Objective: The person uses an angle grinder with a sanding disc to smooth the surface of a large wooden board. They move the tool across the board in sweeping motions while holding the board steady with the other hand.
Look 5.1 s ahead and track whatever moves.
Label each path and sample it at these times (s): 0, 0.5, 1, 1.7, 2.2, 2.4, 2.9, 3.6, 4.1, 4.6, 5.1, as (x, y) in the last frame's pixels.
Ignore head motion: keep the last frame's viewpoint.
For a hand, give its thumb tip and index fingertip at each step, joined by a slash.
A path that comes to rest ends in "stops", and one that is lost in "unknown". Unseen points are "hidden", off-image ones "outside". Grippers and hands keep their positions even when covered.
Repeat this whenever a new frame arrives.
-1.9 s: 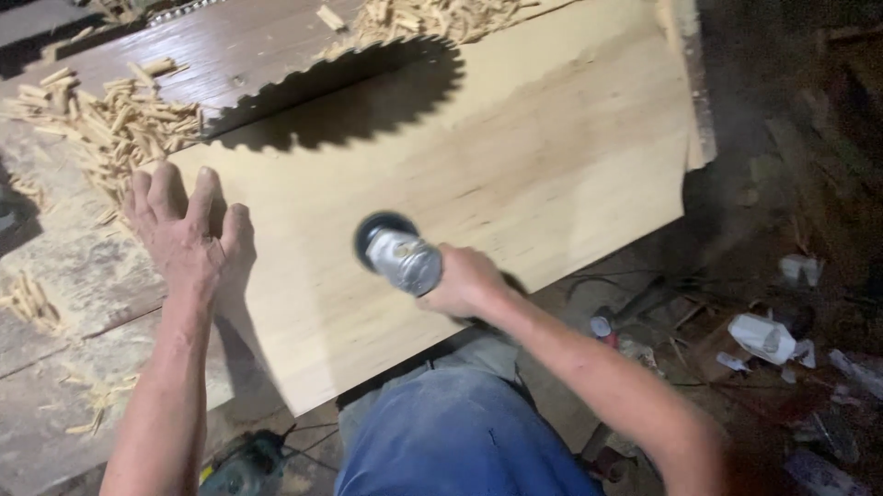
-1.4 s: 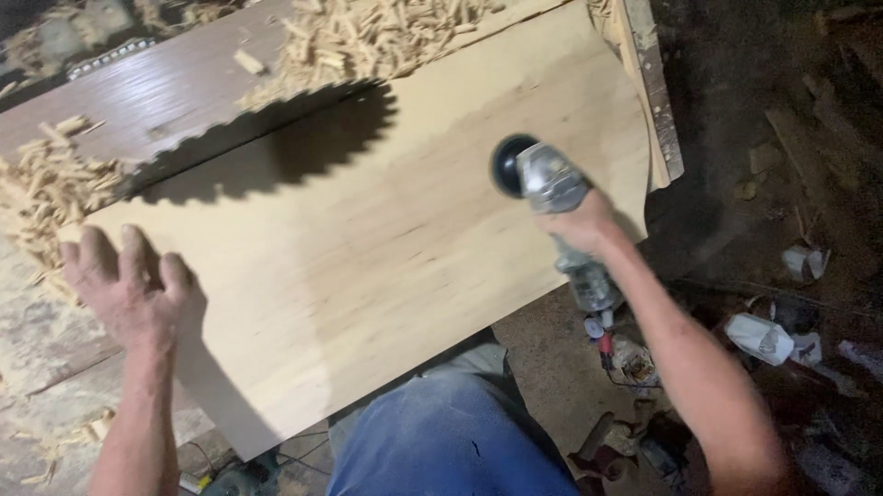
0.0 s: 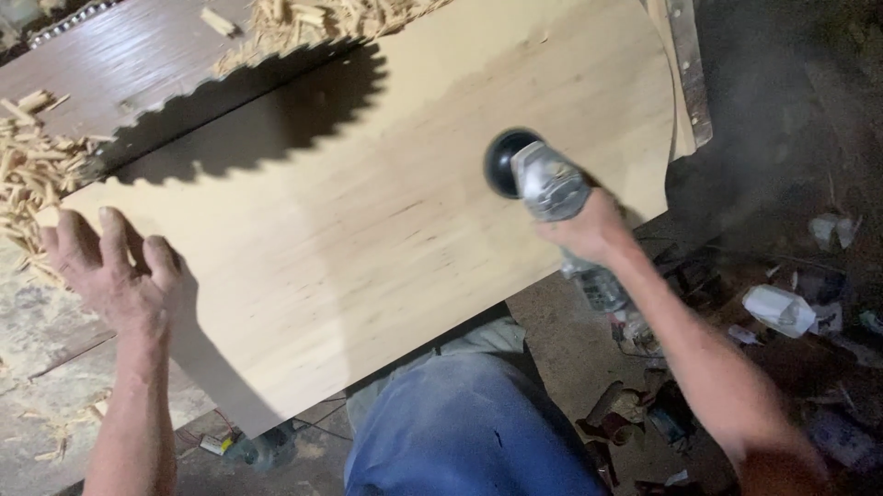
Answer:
angle grinder with sanding disc: (555, 193) (374, 289) (561, 219) (712, 158) (539, 239) (457, 279) (396, 333) (601, 240) (709, 205) (580, 257) (434, 329)
large wooden board: (379, 200) (373, 197) (375, 209) (384, 192) (383, 197) (384, 199) (370, 193) (392, 188) (399, 188) (387, 195) (376, 205)
left hand: (139, 231)/(108, 209) (151, 225)/(114, 200) (140, 227)/(107, 211) (136, 239)/(109, 208) (134, 233)/(103, 205) (141, 223)/(107, 198) (138, 221)/(104, 192) (146, 234)/(119, 202) (142, 235)/(110, 210) (132, 234)/(102, 207) (139, 229)/(100, 201)
right hand: (534, 234)/(552, 202) (392, 340)/(401, 297) (537, 251)/(554, 216) (686, 178)/(689, 168) (521, 278)/(538, 234) (453, 328)/(467, 280) (409, 381)/(417, 342) (576, 270)/(586, 260) (681, 221)/(686, 214) (556, 292)/(569, 281) (434, 382)/(448, 336)

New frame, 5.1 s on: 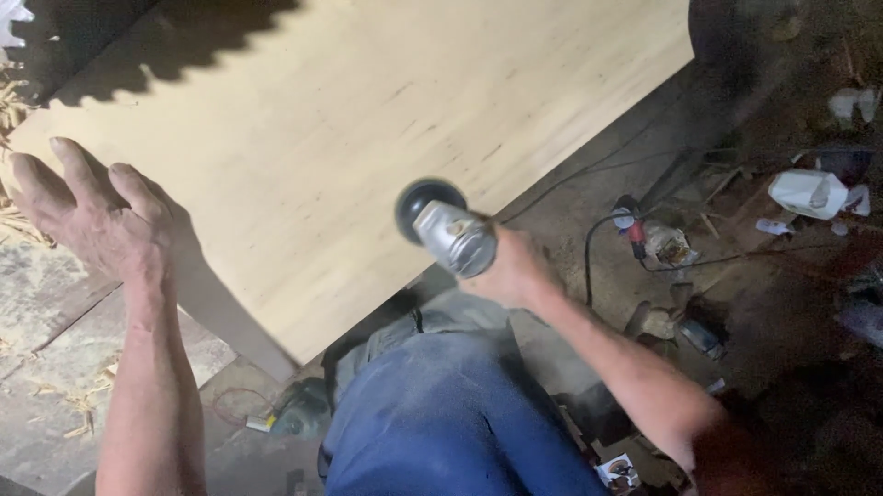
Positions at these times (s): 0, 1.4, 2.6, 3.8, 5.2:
angle grinder with sanding disc: (454, 236) (578, 110) (502, 40) (407, 49) (221, 252)
large wooden board: (366, 117) (387, 125) (455, 142) (424, 165) (383, 197)
left hand: (112, 172)/(57, 140) (105, 179)/(57, 158) (388, 367)/(390, 367) (390, 360)/(374, 364) (397, 354)/(384, 362)
right hand: (463, 289)/(470, 243) (556, 153)/(572, 133) (492, 82)/(492, 53) (392, 97)/(393, 40) (250, 299)/(255, 247)

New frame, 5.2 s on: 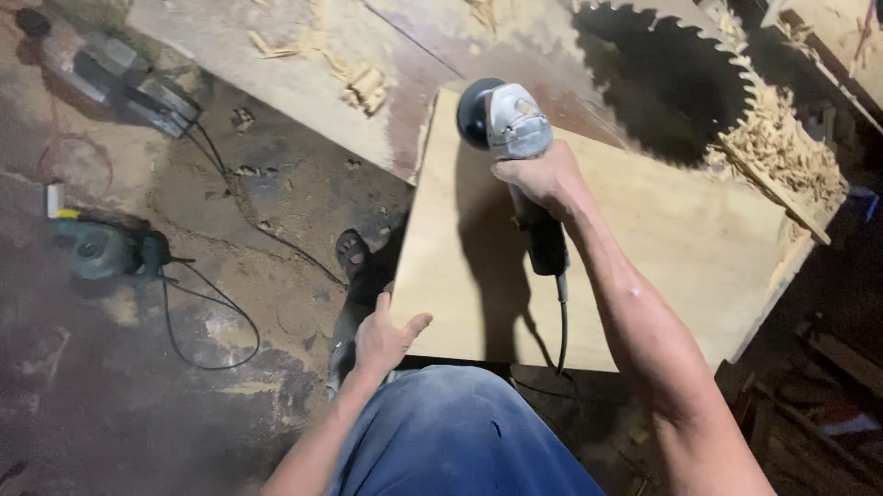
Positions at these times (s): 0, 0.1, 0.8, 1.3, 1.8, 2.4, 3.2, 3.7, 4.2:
angle grinder with sanding disc: (520, 145) (549, 157) (646, 191) (505, 131) (575, 163) (732, 240) (566, 196) (554, 181) (492, 171)
left hand: (429, 315)/(393, 308) (431, 315)/(394, 309) (427, 312)/(391, 306) (429, 311)/(394, 309) (430, 318)/(392, 304) (425, 311)/(376, 275) stops
right hand: (489, 177)/(517, 165) (518, 182)/(544, 172) (605, 197)/(629, 189) (480, 161)/(502, 145) (547, 185)/(566, 177) (707, 236)/(717, 232) (545, 225)/(558, 217) (522, 206)/(551, 190) (467, 217)/(493, 193)

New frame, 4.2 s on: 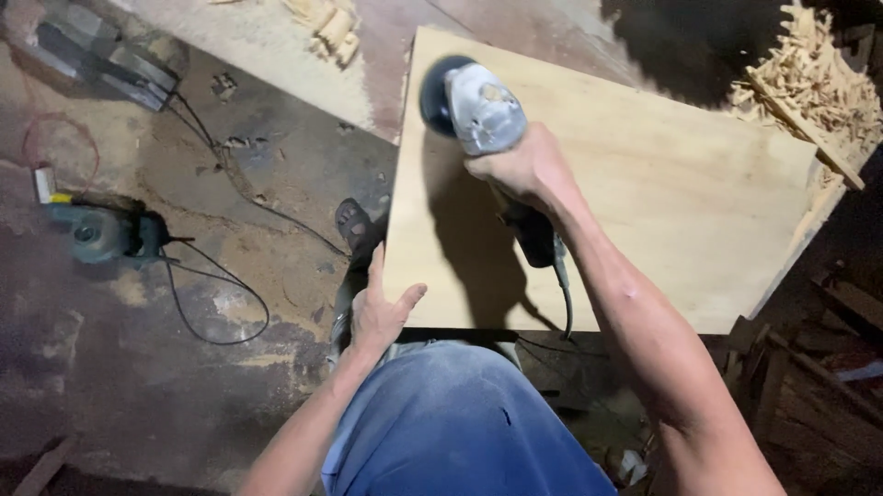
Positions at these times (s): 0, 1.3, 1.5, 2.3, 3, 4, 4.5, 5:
angle grinder with sanding disc: (488, 127) (477, 160) (447, 161) (653, 225) (442, 196) (591, 231) (432, 224) (567, 246)
left hand: (422, 287)/(378, 245) (421, 285)/(381, 248) (417, 287)/(380, 250) (423, 281)/(375, 247) (407, 289)/(379, 254) (419, 289)/(386, 275) (400, 293)/(387, 277) (419, 285)/(389, 276)
right hand: (462, 180)/(490, 152) (456, 208)/(479, 183) (433, 213)/(456, 185) (617, 234)/(638, 231) (426, 248)/(450, 213) (556, 255)/(579, 240) (417, 271)/(440, 242) (534, 275)/(556, 261)

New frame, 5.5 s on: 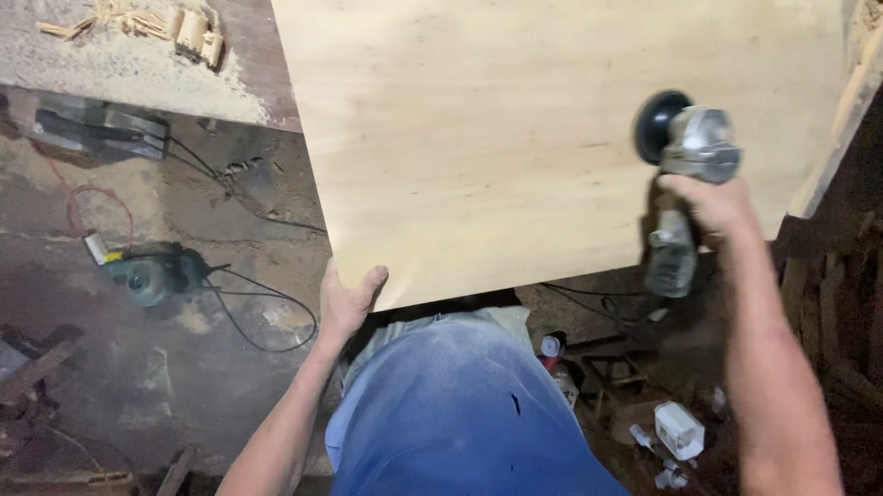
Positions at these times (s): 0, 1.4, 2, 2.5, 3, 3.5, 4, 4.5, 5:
angle grinder with sanding disc: (691, 168) (374, 144) (611, 71) (643, 100) (482, 120) (378, 147) (569, 147) (738, 111) (815, 55)
large wooden board: (559, 117) (543, 126) (554, 132) (545, 126) (529, 128) (538, 126) (551, 132) (549, 141) (549, 149)
left hand: (384, 268)/(359, 252) (388, 271)/(362, 263) (391, 266)/(362, 267) (384, 270)/(363, 258) (388, 270)/(363, 265) (387, 273)/(364, 262) (392, 268)/(358, 265) (387, 265)/(327, 247) (383, 256)/(310, 234)
right hand: (662, 184)/(674, 175) (369, 205)/(396, 163) (580, 104)/(599, 82) (613, 126)/(621, 103) (460, 161)/(482, 140) (376, 206)/(400, 168) (543, 187)/(558, 170) (696, 130)/(716, 117) (779, 76)/(790, 55)

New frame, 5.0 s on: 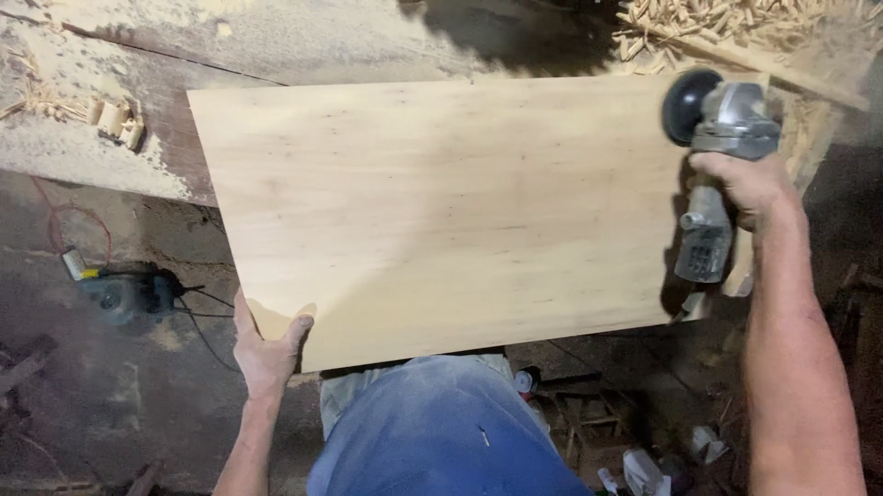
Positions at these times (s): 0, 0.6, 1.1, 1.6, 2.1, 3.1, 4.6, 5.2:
angle grinder with sanding disc: (723, 152) (461, 145) (667, 139) (741, 154) (522, 117) (643, 135) (572, 133) (329, 104)
large wooden board: (483, 214) (443, 209) (437, 216) (443, 211) (425, 209) (426, 213) (414, 214) (398, 216)
left hand: (308, 315)/(240, 288) (256, 297)/(186, 271) (321, 171)/(285, 142) (311, 112)/(292, 89) (264, 95)/(255, 62) (261, 91)/(257, 64) (270, 92)/(259, 65) (216, 71)/(205, 33)
right hand: (690, 168)/(704, 147) (452, 190)/(466, 179) (638, 164)/(642, 154) (705, 168)/(711, 164) (498, 161)/(514, 147) (613, 166)/(616, 156) (547, 161)/(553, 154) (330, 156)/(355, 144)

